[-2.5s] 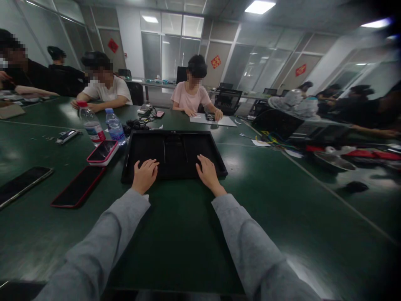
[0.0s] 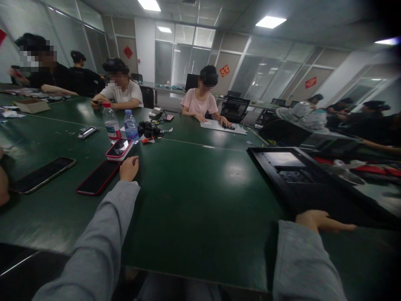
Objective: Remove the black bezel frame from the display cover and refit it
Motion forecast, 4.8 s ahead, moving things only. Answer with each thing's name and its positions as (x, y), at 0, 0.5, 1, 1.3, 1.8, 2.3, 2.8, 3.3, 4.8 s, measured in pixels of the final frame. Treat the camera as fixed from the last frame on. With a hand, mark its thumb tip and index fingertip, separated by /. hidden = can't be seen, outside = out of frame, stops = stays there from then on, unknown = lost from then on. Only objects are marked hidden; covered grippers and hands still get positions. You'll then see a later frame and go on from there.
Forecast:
black rectangular bezel frame: hidden hidden (290, 152) (240, 149) (191, 149) (188, 143) (185, 157) (186, 160) (186, 161)
left hand: (137, 160)/(138, 157) (137, 160)/(138, 157) (137, 160)/(138, 156) (138, 158)/(136, 153) (141, 154)/(143, 158) (144, 156)/(139, 153) (145, 161)/(143, 162) stops

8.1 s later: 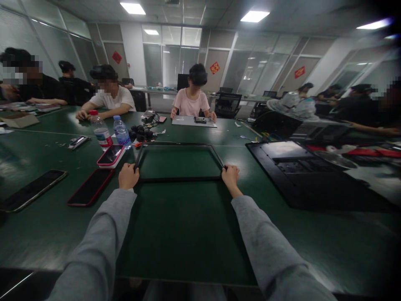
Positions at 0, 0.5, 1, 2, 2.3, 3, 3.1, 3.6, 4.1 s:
black rectangular bezel frame: (180, 161) (181, 144) (187, 143) (187, 147) (186, 146) (187, 147) (187, 147) (186, 147) (183, 148)
left hand: (137, 168)/(136, 165) (133, 161)/(128, 153) (135, 161)/(127, 153) (139, 163)/(131, 157) stops
right hand: (225, 169)/(225, 166) (231, 162)/(232, 157) (235, 161)/(237, 157) (234, 161)/(236, 158) (234, 161)/(236, 158) (232, 163)/(231, 161) stops

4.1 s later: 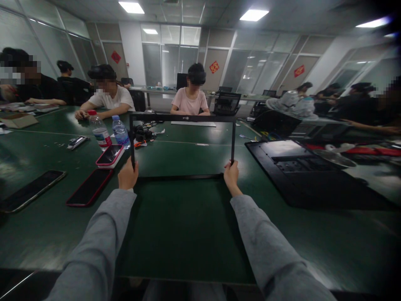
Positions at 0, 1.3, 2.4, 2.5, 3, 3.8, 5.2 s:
black rectangular bezel frame: (182, 148) (180, 162) stops
left hand: (137, 163)/(132, 156) (139, 168)/(137, 167) (139, 168)/(136, 167) (139, 168)/(136, 167) (139, 168)/(136, 167) (139, 168)/(137, 166) (155, 182)/(150, 180)
right hand: (230, 163)/(228, 161) (225, 166)/(227, 163) (225, 169)/(225, 166) (225, 169)/(225, 166) (225, 169)/(225, 166) (225, 169)/(225, 166) (284, 188)/(296, 181)

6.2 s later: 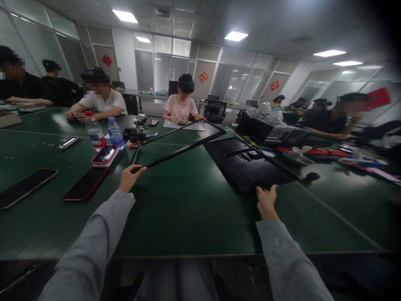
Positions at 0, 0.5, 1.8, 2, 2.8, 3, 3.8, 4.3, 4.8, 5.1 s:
black rectangular bezel frame: (179, 141) (185, 142) (177, 156) (174, 155) (174, 157) stops
black plastic display cover: (214, 161) (183, 159) (178, 156) stops
left hand: (146, 168)/(142, 168) (144, 168)/(139, 166) (151, 176)/(147, 173) (151, 177)/(146, 174) (149, 174)/(146, 172) (138, 166)/(131, 160) (133, 168)/(128, 166) stops

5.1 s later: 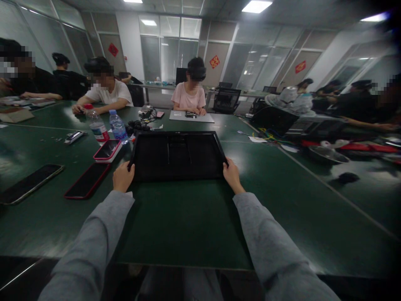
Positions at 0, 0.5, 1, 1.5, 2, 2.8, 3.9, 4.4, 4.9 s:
left hand: (133, 165)/(131, 162) (134, 165)/(131, 162) (134, 166)/(130, 163) (154, 167)/(152, 160) (160, 171)/(161, 167) (139, 164)/(137, 156) (136, 167)/(129, 163) (135, 167)/(129, 159) (168, 145)/(166, 135)
right hand: (225, 163)/(224, 157) (224, 163)/(224, 156) (224, 163)/(224, 157) (205, 164)/(205, 157) (193, 170)/(189, 164) (198, 167)/(195, 161) (226, 167)/(227, 160) (231, 170)/(233, 162) (196, 145)/(201, 135)

